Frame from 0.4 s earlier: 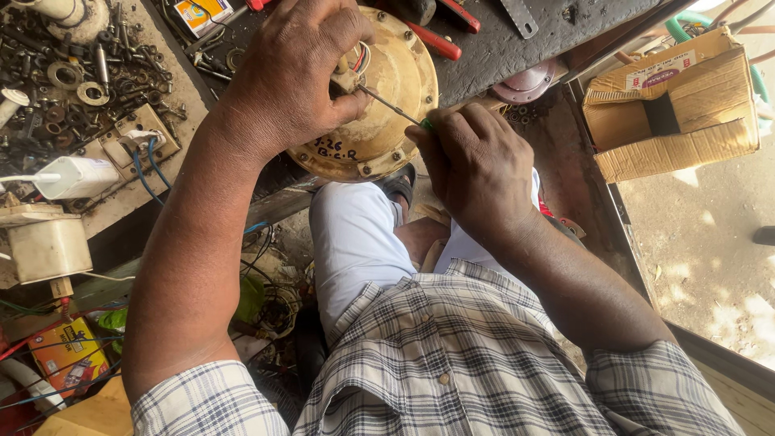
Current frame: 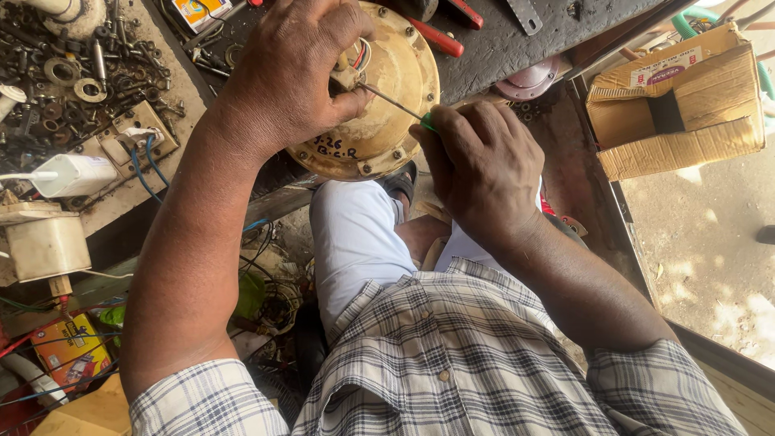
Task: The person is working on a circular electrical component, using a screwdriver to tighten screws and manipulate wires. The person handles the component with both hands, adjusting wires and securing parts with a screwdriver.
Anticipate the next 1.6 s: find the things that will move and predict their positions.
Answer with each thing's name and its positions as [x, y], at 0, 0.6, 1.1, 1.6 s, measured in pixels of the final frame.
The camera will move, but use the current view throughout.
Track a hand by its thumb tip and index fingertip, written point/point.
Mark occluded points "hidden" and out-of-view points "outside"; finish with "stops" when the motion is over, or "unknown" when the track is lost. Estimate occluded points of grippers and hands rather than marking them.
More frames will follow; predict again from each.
green-handled screwdriver: [419, 117] [413, 121] [414, 121] [399, 109]
left hand: [369, 93]/[357, 34] [366, 95]/[362, 31] [361, 93]/[358, 30] [359, 93]/outside
right hand: [415, 132]/[433, 122] [413, 144]/[419, 123] [408, 136]/[425, 121] [416, 144]/[405, 109]

